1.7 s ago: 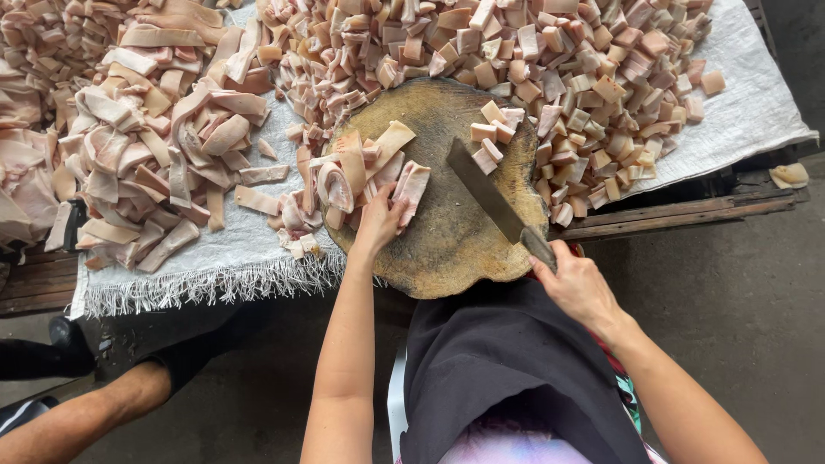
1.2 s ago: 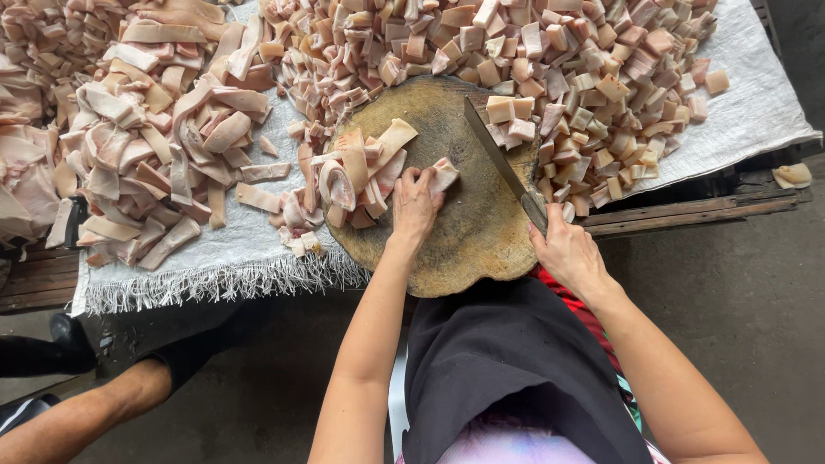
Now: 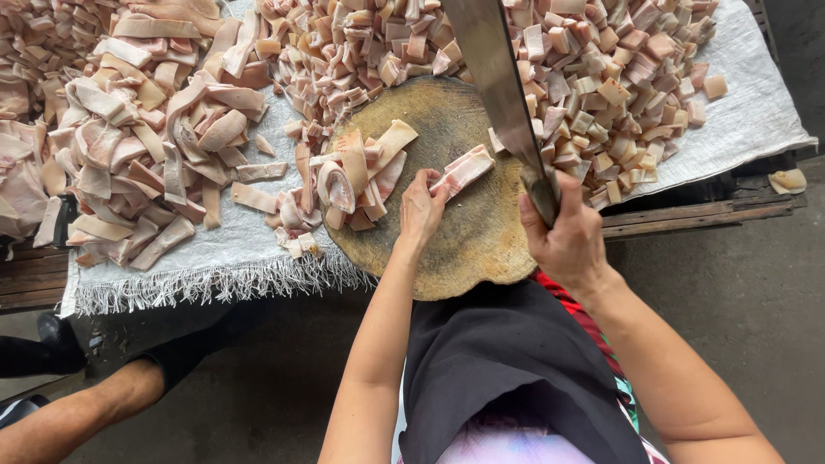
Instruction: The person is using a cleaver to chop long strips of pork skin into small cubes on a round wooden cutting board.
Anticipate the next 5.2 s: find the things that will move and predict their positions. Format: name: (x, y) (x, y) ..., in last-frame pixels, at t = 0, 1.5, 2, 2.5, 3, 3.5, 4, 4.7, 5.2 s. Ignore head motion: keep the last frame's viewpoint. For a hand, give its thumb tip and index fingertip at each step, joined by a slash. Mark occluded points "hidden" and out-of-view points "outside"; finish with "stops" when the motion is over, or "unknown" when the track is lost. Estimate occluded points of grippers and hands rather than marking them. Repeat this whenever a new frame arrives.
steel cleaver: (505, 101) (499, 141) (473, 168) (476, 116) (471, 166) (510, 161) (495, 207) (463, 144) (566, 143)
thick pink pork skin strip: (462, 171) (464, 176) (470, 182) (469, 180) (458, 191) (471, 183) (465, 188) (458, 189) hidden
bunch of pink and tan pork cubes: hidden (518, 128) (518, 128) (518, 128) (518, 128) (518, 128) (518, 128) (518, 128) (527, 96)
left hand: (446, 186)/(434, 176) (450, 183)/(448, 174) (452, 183)/(448, 179) (454, 186)/(450, 182) (461, 199)/(454, 190) (475, 186)/(462, 169) (471, 194)/(459, 182) (460, 191)/(456, 192) (531, 153)/(514, 113)
right hand: (523, 199)/(539, 183) (523, 201)/(534, 203) (501, 227)/(521, 215) (509, 205)/(524, 192) (498, 223)/(509, 227) (535, 234)/(547, 222) (523, 263)/(540, 251) (494, 197)/(506, 195) (571, 212)/(589, 203)

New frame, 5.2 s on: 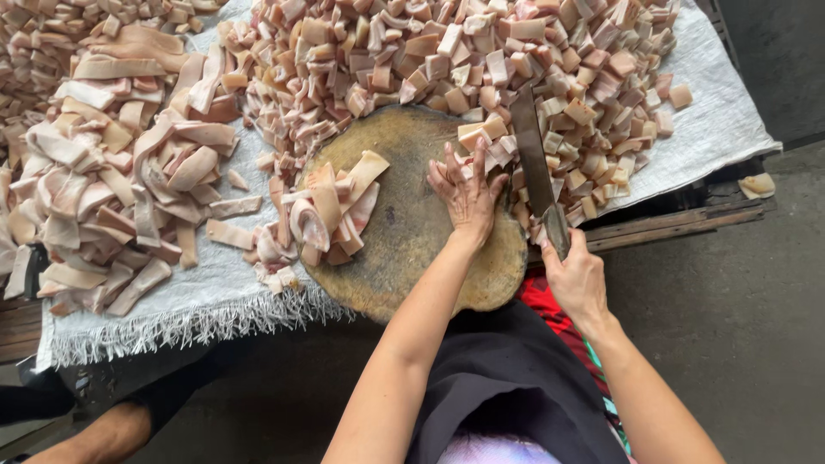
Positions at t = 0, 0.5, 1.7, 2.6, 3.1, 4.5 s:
steel cleaver: (535, 171) (536, 134) (494, 191) (491, 192) (492, 193) (484, 131)
short pale pork skin strip: hidden hidden hidden hidden (449, 210) (455, 193)
bunch of pink and tan pork cubes: (485, 144) (473, 10) hidden hidden hidden hidden
left hand: (503, 178)/(482, 142) (471, 87)/(491, 34) (433, 24)/outside (355, 197)/(336, 205) (438, 209)/(427, 203) (436, 205)/(436, 203)
right hand: (545, 240)/(563, 229) (541, 204)/(554, 200) (519, 257)/(539, 241) (515, 256)/(534, 239) (517, 256)/(534, 244) (507, 215)/(524, 208)

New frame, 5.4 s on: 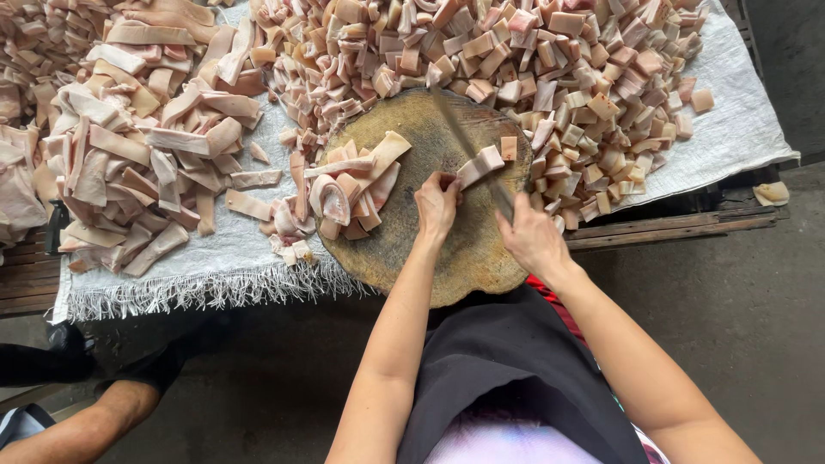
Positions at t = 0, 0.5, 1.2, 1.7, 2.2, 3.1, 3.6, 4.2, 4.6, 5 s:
steel cleaver: (477, 161) (491, 167) (505, 152) (509, 147) (481, 125) (481, 163) (476, 115) (517, 128) (543, 138) (550, 84)
narrow pale pork skin strip: hidden hidden (419, 134) (471, 177) (461, 183) (464, 179) (470, 176) (463, 176) hidden hidden
bunch of pale pork cubes: hidden hidden hidden hidden hidden (499, 142) (499, 142) (499, 142) (502, 117) (487, 43)
left hand: (457, 180)/(455, 179) (380, 158)/(380, 150) (405, 137)/(410, 131) (454, 191)/(445, 186) (438, 194)/(435, 190) (446, 183)/(443, 178) (454, 181)/(446, 174) (464, 179)/(447, 161) (510, 153)/(473, 115) (460, 68)/(458, 27)
right hand: (497, 209)/(514, 204) (525, 232)/(538, 226) (526, 211)/(547, 209) (527, 210)/(546, 206) (506, 211)/(524, 204) (508, 224)/(525, 219) (503, 209)/(519, 201) (537, 205)/(554, 198) (550, 208)/(565, 207) (552, 165)/(565, 160)

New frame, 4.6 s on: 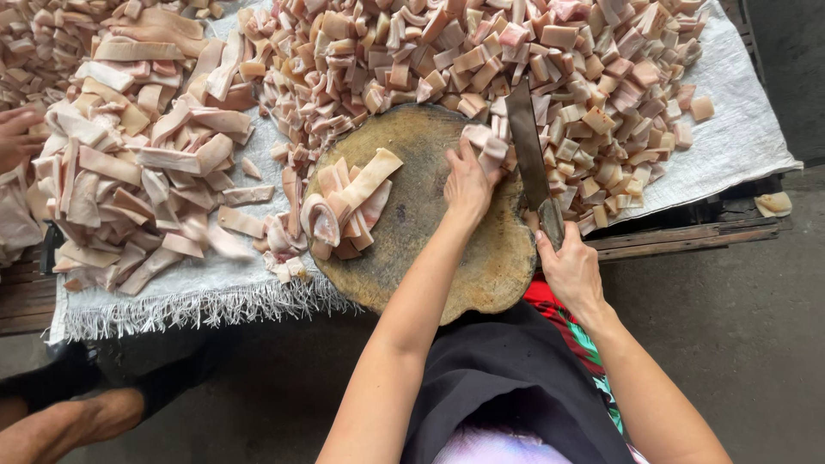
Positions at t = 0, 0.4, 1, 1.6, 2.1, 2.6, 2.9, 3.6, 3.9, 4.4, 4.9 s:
steel cleaver: (530, 161) (534, 110) (500, 180) (507, 172) (506, 172) (507, 172) (506, 170) (509, 174) (506, 172) (498, 154) (480, 169)
long tan pork skin strip: (367, 180) (367, 180) (373, 172) (406, 205) (415, 188) (401, 188) (451, 216) (451, 216) (452, 213) (446, 200) (437, 206)
curved pink pork skin strip: hidden hidden hidden hidden hidden hidden (386, 269) (355, 272) (339, 283) stops
bunch of pale pork cubes: (487, 142) (471, 65) hidden hidden hidden hidden hidden hidden hidden hidden hidden
left hand: (499, 173)/(460, 136) (445, 90)/(442, 50) (364, 198)/(356, 190) (403, 183)/(406, 184) (402, 231)/(384, 212) (417, 206)/(405, 179) (402, 236)/(385, 225) (359, 241)/(354, 223) (430, 255)/(409, 240) (408, 222)/(400, 213) (401, 224)/(396, 216)
right hand: (539, 233)/(555, 230) (538, 192)/(552, 185) (522, 244)/(540, 237) (525, 241)/(545, 234) (524, 241)/(544, 232) (524, 241)/(545, 235) (525, 241)/(545, 233) (526, 242)/(547, 233) (524, 243)/(544, 237) (525, 229)/(542, 218) (511, 228)/(529, 222)

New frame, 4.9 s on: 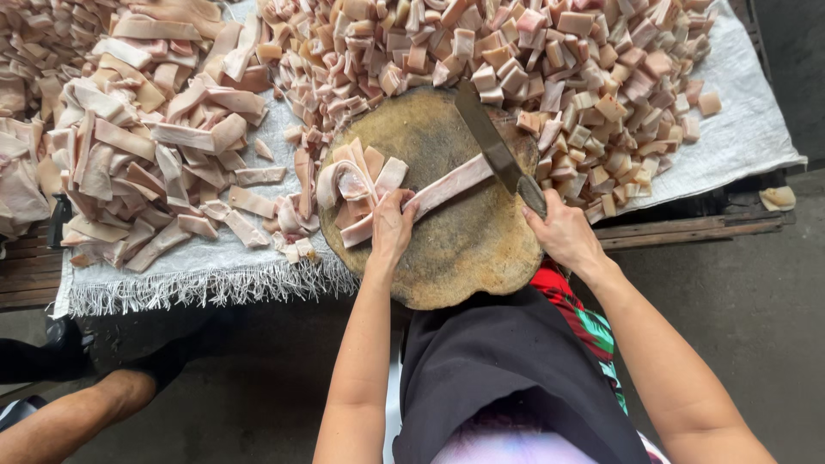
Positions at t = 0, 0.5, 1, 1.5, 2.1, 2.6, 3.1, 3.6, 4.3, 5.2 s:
steel cleaver: (496, 148) (486, 157) (501, 100) (508, 127) (495, 155) (484, 162) (480, 126) (496, 144) (522, 144) (487, 161)
long tan pork skin strip: (451, 184) (458, 181) (458, 182) (460, 181) (465, 186) (474, 179) (471, 175) (466, 179) hidden hidden
curved pink pork skin strip: (357, 232) (357, 232) (357, 232) (357, 232) (357, 232) (357, 232) (357, 232) (357, 232) (428, 212) (470, 182)
left hand: (414, 202)/(409, 194) (426, 198)/(420, 191) (433, 192)/(427, 187) (441, 189)/(437, 180) (451, 187)/(447, 179) (460, 180)/(456, 173) (459, 179)/(451, 168) (408, 201)/(401, 188) (420, 225)/(419, 216) (444, 192)/(438, 187)
right hand: (525, 207)/(542, 203) (508, 213)/(527, 210) (523, 197)/(537, 194) (532, 194)/(547, 197) (522, 210)/(537, 207) (509, 218)/(530, 217) (507, 211)/(524, 209) (530, 223)/(545, 216) (540, 213)/(557, 205) (513, 219)/(532, 213)

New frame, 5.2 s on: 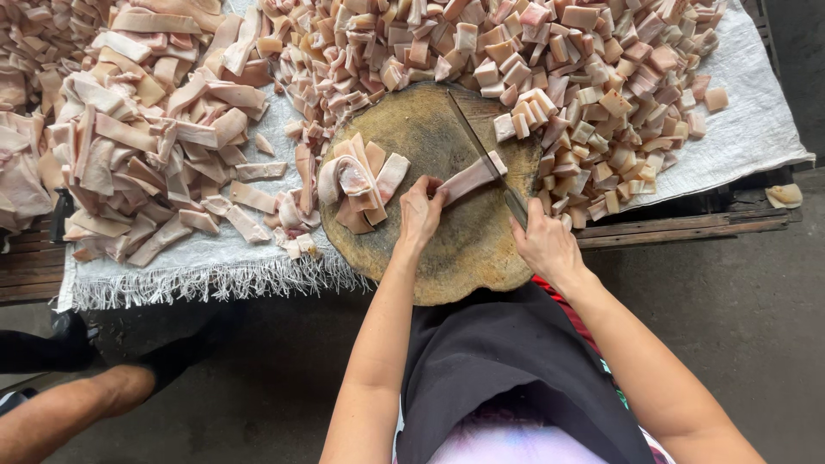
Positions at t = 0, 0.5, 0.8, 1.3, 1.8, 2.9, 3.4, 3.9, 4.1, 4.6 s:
steel cleaver: (487, 157) (507, 89) (489, 149) (472, 159) (496, 154) (513, 150) (496, 131) (480, 152) (487, 104) (486, 159)
red-streaked white pork skin strip: (391, 175) (391, 175) (391, 175) (391, 175) (398, 167) (471, 177) (460, 177) (449, 179) (458, 175) (457, 178)
left hand: (444, 189)/(438, 183) (457, 178)/(450, 175) (454, 176)/(448, 173) (458, 171)/(454, 169) (406, 183)/(393, 165) (462, 175)/(448, 156) (433, 183)/(431, 178) (428, 183)/(426, 179) (436, 178)/(436, 174) (438, 177)/(438, 172)
right hand: (513, 216)/(532, 209) (528, 191)/(545, 185) (518, 206)/(534, 206) (502, 212)/(517, 206) (537, 231)/(549, 215) (535, 217)/(553, 209) (522, 207)/(536, 197) (513, 207)/(528, 200) (519, 193)/(533, 184) (518, 216)/(534, 209)

